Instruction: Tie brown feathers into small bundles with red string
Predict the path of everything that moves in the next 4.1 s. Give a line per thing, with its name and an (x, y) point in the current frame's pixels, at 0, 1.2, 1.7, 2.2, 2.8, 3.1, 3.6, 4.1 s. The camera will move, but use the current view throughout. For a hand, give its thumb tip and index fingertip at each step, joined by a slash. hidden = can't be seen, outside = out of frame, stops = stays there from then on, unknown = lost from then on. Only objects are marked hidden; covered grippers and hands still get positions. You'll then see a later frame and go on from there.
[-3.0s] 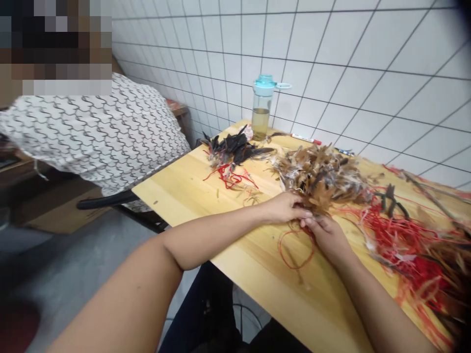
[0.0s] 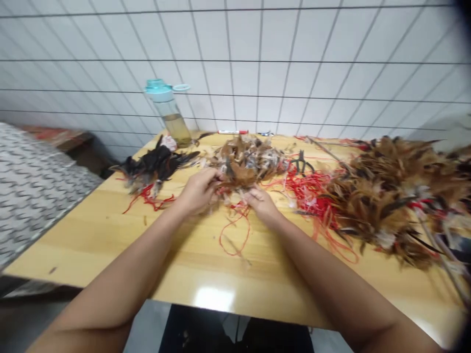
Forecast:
brown feather bundle: (241, 176) (242, 173) (241, 173) (239, 173) (243, 178) (242, 182) (232, 188) (243, 179)
left hand: (218, 184)/(222, 183) (208, 177)/(215, 176) (206, 172)/(206, 176) (231, 188)/(236, 188) (235, 199)/(236, 202) (236, 197)/(235, 201) (234, 198)/(235, 198) (236, 200)/(238, 205)

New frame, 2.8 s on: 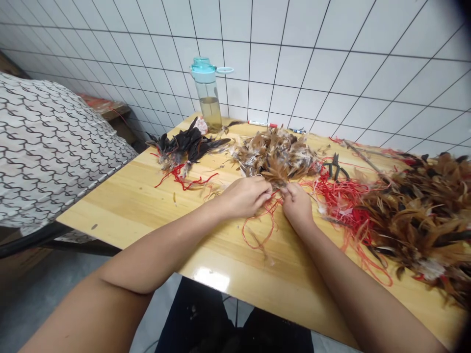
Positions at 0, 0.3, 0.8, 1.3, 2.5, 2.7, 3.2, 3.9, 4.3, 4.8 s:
brown feather bundle: (277, 175) (275, 178) (266, 182) (277, 176) (282, 170) (283, 170) (283, 173) (286, 174) (283, 175) (281, 174)
left hand: (269, 194)/(267, 198) (271, 193)/(268, 197) (267, 193)/(267, 193) (269, 195)/(269, 201) (270, 188)/(270, 194) (272, 191)/(273, 196) (276, 189)/(272, 192) (276, 192)/(276, 191) (269, 193)/(278, 195) (272, 197)/(276, 201)
right hand: (284, 190)/(280, 198) (278, 200)/(273, 204) (271, 194)/(272, 207) (282, 197)/(276, 201) (273, 193)/(279, 200) (271, 194)/(276, 196) (270, 194)/(272, 196) (273, 194)/(279, 207) (273, 196)/(280, 208) (280, 193)/(279, 217)

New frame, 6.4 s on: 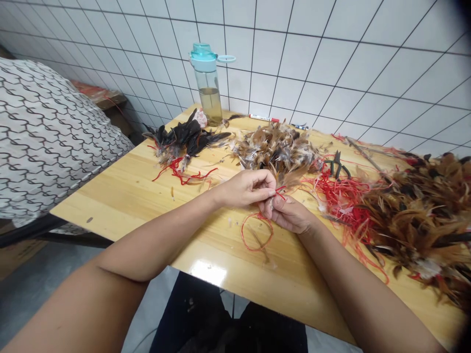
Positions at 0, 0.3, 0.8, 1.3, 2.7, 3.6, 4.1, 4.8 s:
brown feather bundle: (284, 175) (286, 173) (285, 171) (281, 171) (277, 174) stops
short red string: (280, 194) (274, 185) (274, 192) (271, 185) (271, 191) (269, 193) (269, 189) (268, 187)
left hand: (277, 193)/(272, 194) (277, 189)/(278, 184) (277, 189)/(277, 190) (270, 187)/(271, 184) (268, 191)/(270, 192) (259, 188)/(261, 191) (263, 185)/(263, 184) (276, 181)/(264, 183)
right hand: (275, 199)/(269, 217) (275, 196)/(270, 211) (275, 191)/(272, 203) (272, 187)/(269, 190) (271, 192)/(270, 194) (277, 190)/(275, 193) (267, 193)/(267, 192) (273, 196)/(268, 198)

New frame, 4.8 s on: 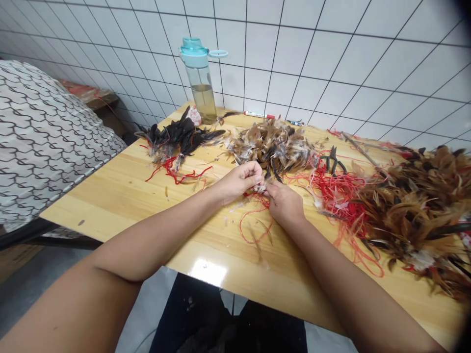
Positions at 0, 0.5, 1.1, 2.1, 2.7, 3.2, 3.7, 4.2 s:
brown feather bundle: (269, 171) (270, 171) (273, 174) (268, 167) (278, 164) (398, 178) (441, 238) (442, 251)
left hand: (270, 177)/(259, 180) (266, 180)/(257, 181) (275, 191)/(263, 198) (274, 188)/(266, 188) (266, 182)/(265, 177) (259, 176)/(260, 175) (252, 171)/(254, 173) (243, 171)/(247, 168)
right hand: (269, 193)/(264, 195) (271, 195)/(267, 196) (271, 190)/(272, 197) (262, 192)/(261, 197) (272, 188)/(273, 195) (371, 214)/(366, 214) (429, 271)/(430, 276) (418, 288)/(415, 286)

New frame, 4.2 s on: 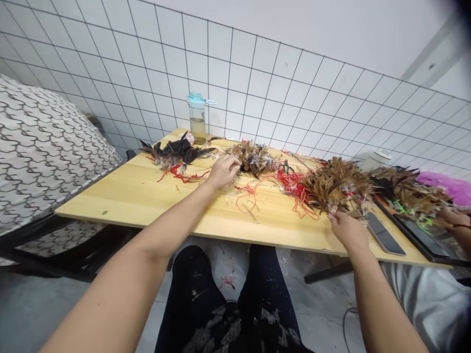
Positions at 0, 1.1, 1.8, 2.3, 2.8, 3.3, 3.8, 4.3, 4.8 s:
small brown and white feather bunch: hidden hidden hidden hidden hidden hidden (231, 171) (240, 168) (243, 167)
left hand: (238, 165)/(240, 165) (234, 192)/(234, 194) (243, 194)/(242, 196) (214, 177)/(214, 176) (217, 172)/(218, 174) (226, 173)/(226, 177) (226, 174)/(226, 176) (221, 165)/(221, 167) (229, 169)/(231, 170)
right hand: (331, 216)/(332, 220) (249, 197)/(246, 190) (250, 194)/(242, 187) (256, 186)/(253, 178) (259, 181)/(257, 178) (248, 181)/(248, 181) (231, 177)/(229, 181) (240, 172)/(237, 176) (242, 173)/(242, 171)

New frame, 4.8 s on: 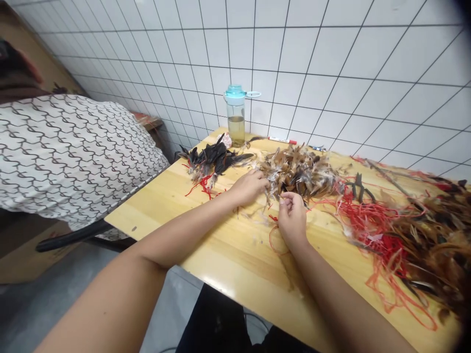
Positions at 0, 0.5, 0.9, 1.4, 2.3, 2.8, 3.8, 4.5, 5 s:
left hand: (265, 189)/(268, 190) (261, 184)/(263, 186) (278, 191)/(274, 192) (278, 200)/(275, 200) (271, 197)/(272, 201) (268, 188)/(274, 184) (274, 185)/(269, 187) (274, 191)/(275, 187) (270, 200)/(267, 199)
right hand: (282, 201)/(281, 196) (279, 202)/(278, 199) (277, 202)/(276, 198) (275, 203)/(271, 206) (279, 201)/(276, 205) (279, 201)/(277, 204) (280, 198)/(279, 204) (276, 201)/(276, 207) (280, 198)/(280, 204)

